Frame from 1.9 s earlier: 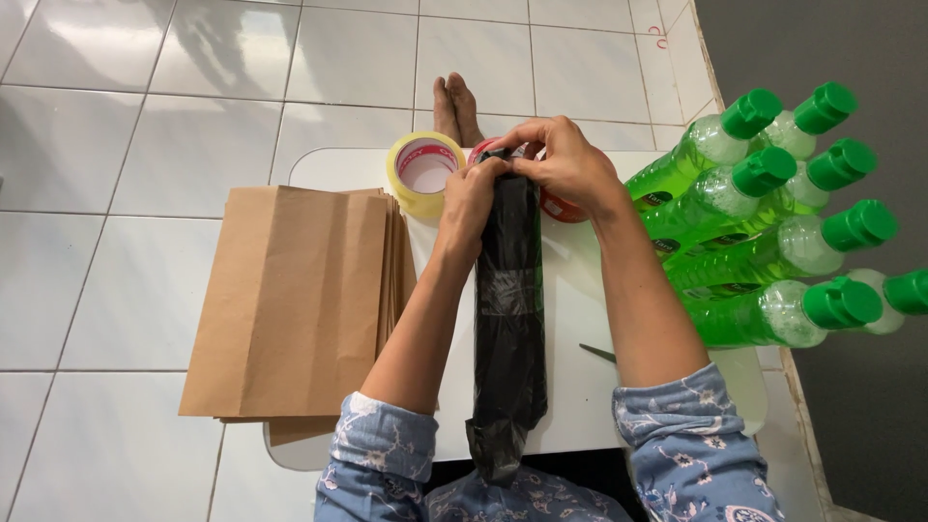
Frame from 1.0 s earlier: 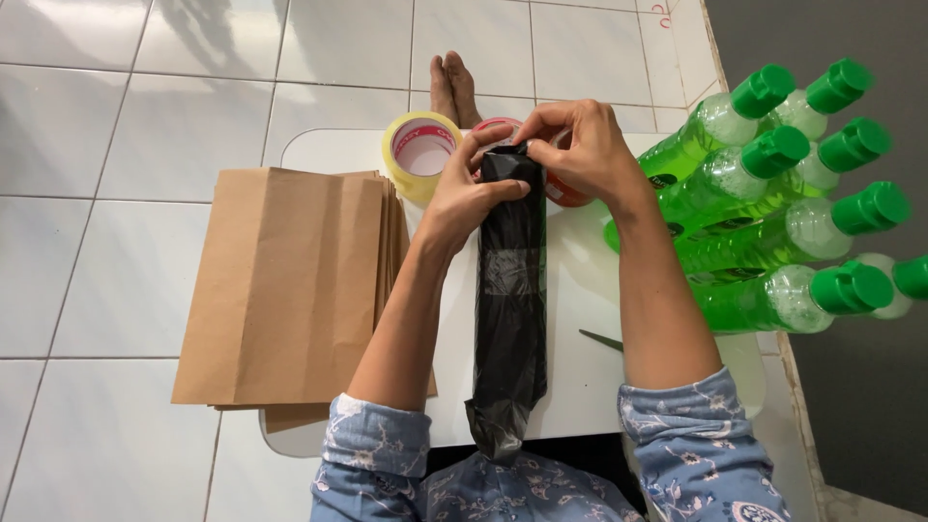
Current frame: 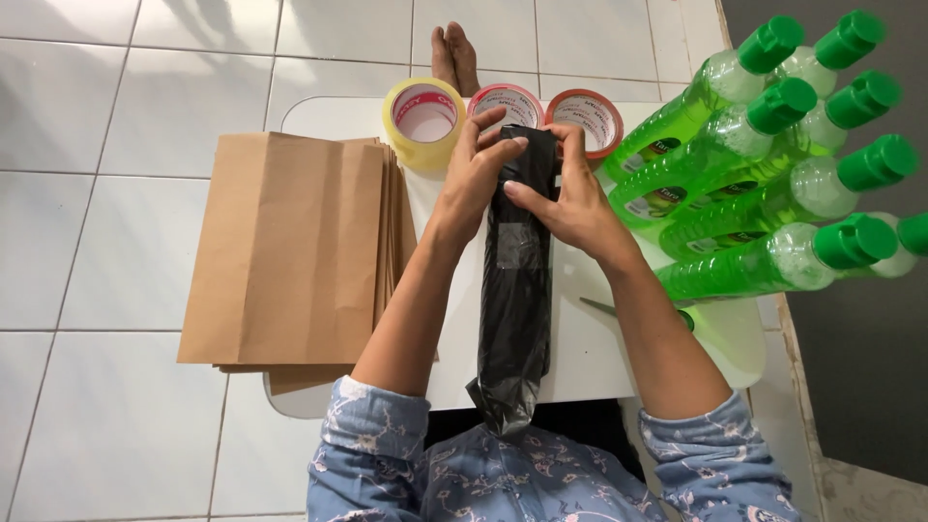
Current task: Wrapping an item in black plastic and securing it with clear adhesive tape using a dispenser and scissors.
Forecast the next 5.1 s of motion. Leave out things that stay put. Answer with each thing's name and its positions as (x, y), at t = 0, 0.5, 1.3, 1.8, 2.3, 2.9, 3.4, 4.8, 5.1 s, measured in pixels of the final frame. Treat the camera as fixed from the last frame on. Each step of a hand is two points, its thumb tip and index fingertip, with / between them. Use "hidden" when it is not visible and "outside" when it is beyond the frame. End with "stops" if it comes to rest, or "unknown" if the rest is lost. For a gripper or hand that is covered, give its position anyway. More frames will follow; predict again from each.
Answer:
bottle wrapped in black plastic: (518, 273) (527, 284) (593, 189) (625, 218) (602, 233) (587, 213) (582, 229) (592, 220) (592, 220)
left hand: (530, 138)/(507, 107) (459, 268)/(483, 272) (616, 237)/(495, 92) (643, 285)/(588, 97) (602, 294)/(589, 97) (599, 280)/(583, 148) (602, 290)/(590, 157) (521, 293)/(512, 153) (319, 269)/(241, 217)
right hand: (506, 181)/(544, 129) (572, 183)/(607, 173) (527, 281)/(516, 327) (590, 266)/(581, 292) (668, 181)/(639, 99) (651, 94)/(674, 93) (632, 196)/(624, 146) (636, 397)/(650, 388) (406, 322)/(404, 265)

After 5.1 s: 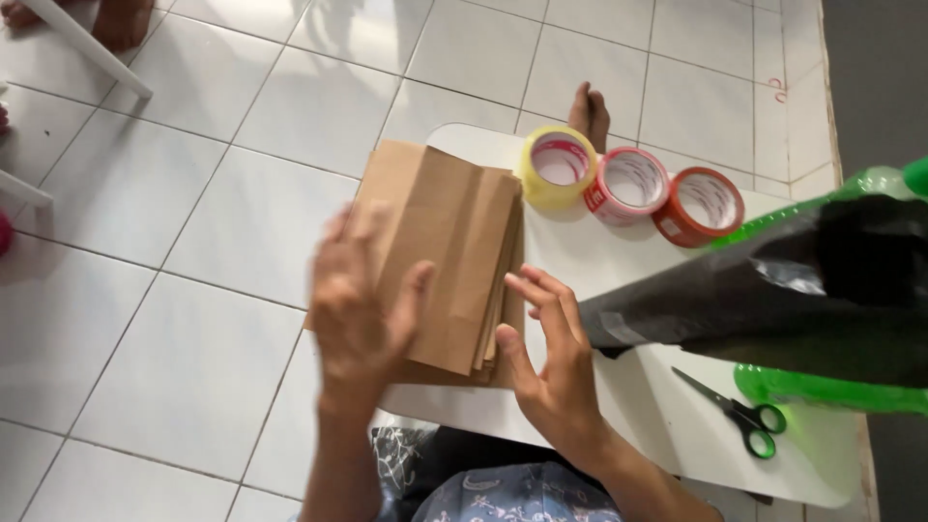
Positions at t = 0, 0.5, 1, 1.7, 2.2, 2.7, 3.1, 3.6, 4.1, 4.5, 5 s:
bottle wrapped in black plastic: (754, 297) (754, 297) (754, 297) (713, 256) (749, 240) (760, 237) (771, 232) (767, 235) (767, 237) (778, 219) (752, 231)
left hand: (425, 267)/(378, 207) (413, 291)/(342, 231) (440, 285)/(405, 203) (657, 220)/(683, 212) (733, 277)/(717, 238) (755, 269)/(806, 241) (763, 263)/(791, 217) (730, 233)/(764, 235) (754, 240)/(777, 222) (749, 236)/(776, 214) (767, 231)/(771, 232)
right hand: (497, 334)/(506, 281) (471, 324)/(512, 265) (557, 428)/(550, 399) (792, 302)/(757, 257) (771, 281)/(804, 251) (794, 293)/(800, 235) (772, 278)/(843, 262) (790, 303)/(801, 235) (800, 269)/(855, 255) (783, 367)/(788, 330) (692, 322)/(692, 291)

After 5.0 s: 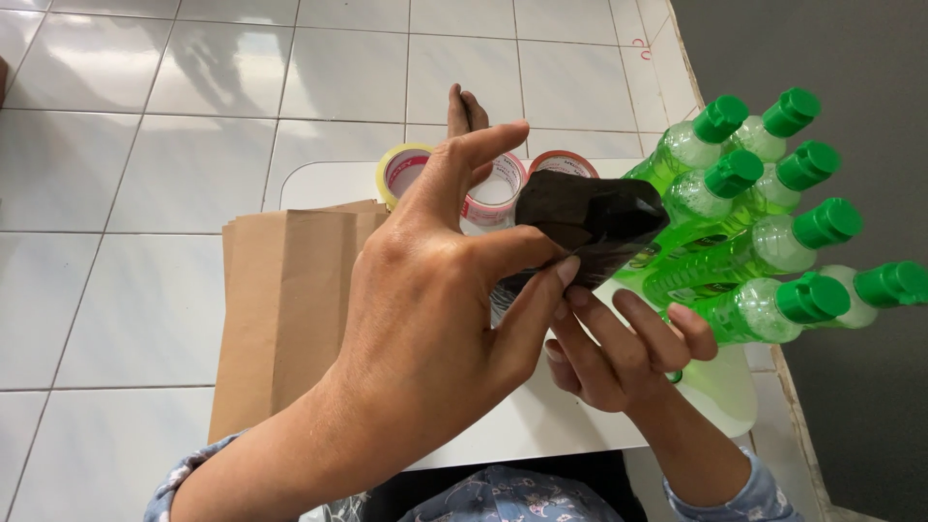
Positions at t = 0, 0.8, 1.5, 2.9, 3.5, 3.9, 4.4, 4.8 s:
bottle wrapped in black plastic: (577, 244) (581, 251) (550, 269) (556, 267) (561, 264) (544, 277) (539, 274) (534, 273)
left hand: (548, 270)/(557, 267) (538, 265)/(554, 257) (543, 309)/(459, 155) (546, 298)/(519, 194) (549, 296)/(545, 215) (548, 290)/(547, 214) (557, 285)/(562, 215) (553, 284)/(558, 232)
right hand: (559, 334)/(554, 302) (564, 304)/(620, 190) (562, 289)/(597, 201) (629, 214)/(613, 171) (572, 217)/(528, 226) (540, 251)/(505, 243) (571, 251)/(563, 283) (568, 256)/(565, 289)

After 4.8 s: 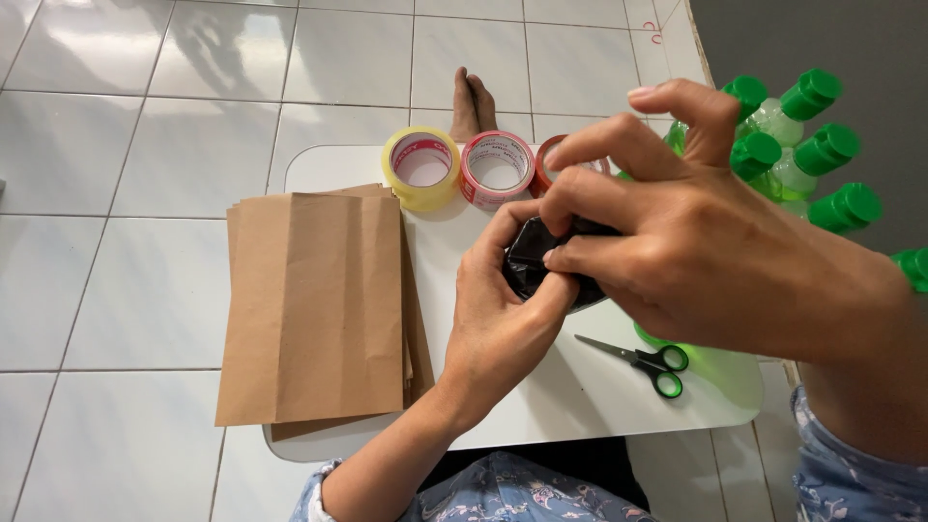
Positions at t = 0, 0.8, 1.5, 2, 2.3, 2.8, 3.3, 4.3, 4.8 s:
bottle wrapped in black plastic: (542, 261) (549, 275) (560, 268) (556, 267) (557, 263) (552, 269) (566, 263) (568, 256) (557, 264)
left hand: (562, 273)/(567, 220) (584, 297)/(539, 221) (582, 297)/(546, 255) (582, 295)/(552, 253) (569, 292)/(538, 267) (575, 291)/(543, 265) (580, 291)/(556, 271) (585, 287)/(560, 256) (581, 295)/(559, 268)
right hand: (578, 244)/(575, 277) (626, 243)/(536, 247) (605, 289)/(583, 264) (563, 245)/(590, 260) (583, 244)/(603, 266) (560, 234)/(527, 174) (571, 260)/(556, 177) (622, 276)/(644, 201) (592, 284)/(576, 263)

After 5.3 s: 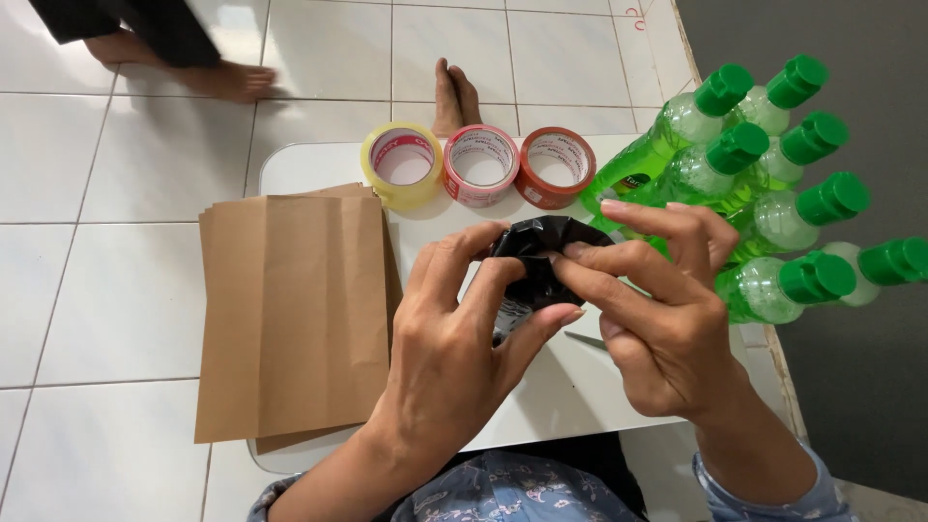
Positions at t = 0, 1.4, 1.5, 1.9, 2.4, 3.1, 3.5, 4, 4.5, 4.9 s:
left hand: (573, 305)/(525, 275) (570, 314)/(532, 289) (559, 313)/(535, 296) (561, 314)/(538, 300) (561, 320)/(552, 314) (562, 324)/(551, 308) (554, 315)/(544, 298) (556, 313)/(540, 301) (564, 315)/(542, 294) (555, 313)/(536, 306)
right hand: (604, 325)/(549, 273) (607, 319)/(550, 296) (607, 314)/(570, 275) (565, 310)/(572, 274) (570, 300)/(567, 304) (553, 253)/(536, 231) (591, 249)/(571, 249) (592, 331)/(560, 301) (566, 313)/(566, 317) (570, 320)/(561, 291)

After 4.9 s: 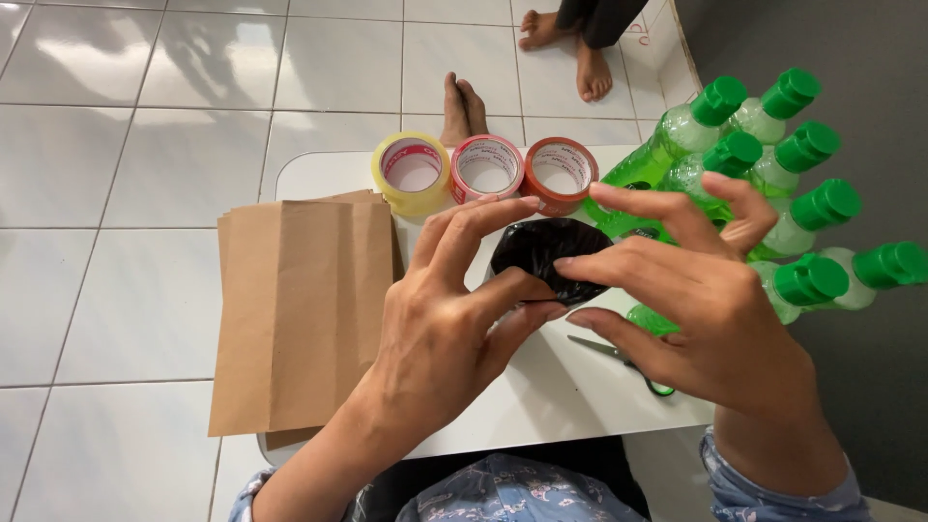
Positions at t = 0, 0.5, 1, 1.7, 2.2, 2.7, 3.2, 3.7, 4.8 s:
bottle wrapped in black plastic: (539, 264) (537, 262) (555, 273) (534, 272) (519, 278) (596, 265) (553, 260) (541, 264) (560, 280)
left hand: (557, 306)/(539, 299) (555, 304)/(537, 304) (564, 322)/(534, 305) (533, 309)/(535, 289) (396, 287)/(391, 270) (466, 331)/(492, 321) (498, 318)/(517, 323) (488, 326)/(494, 327) (550, 257)/(541, 199)
right hand: (571, 313)/(563, 284) (558, 301)/(569, 306) (521, 349)/(565, 266) (496, 341)/(510, 306) (597, 346)/(631, 263) (726, 271)/(675, 202) (641, 225)/(582, 198) (617, 212)/(551, 202) (608, 232)/(569, 214)

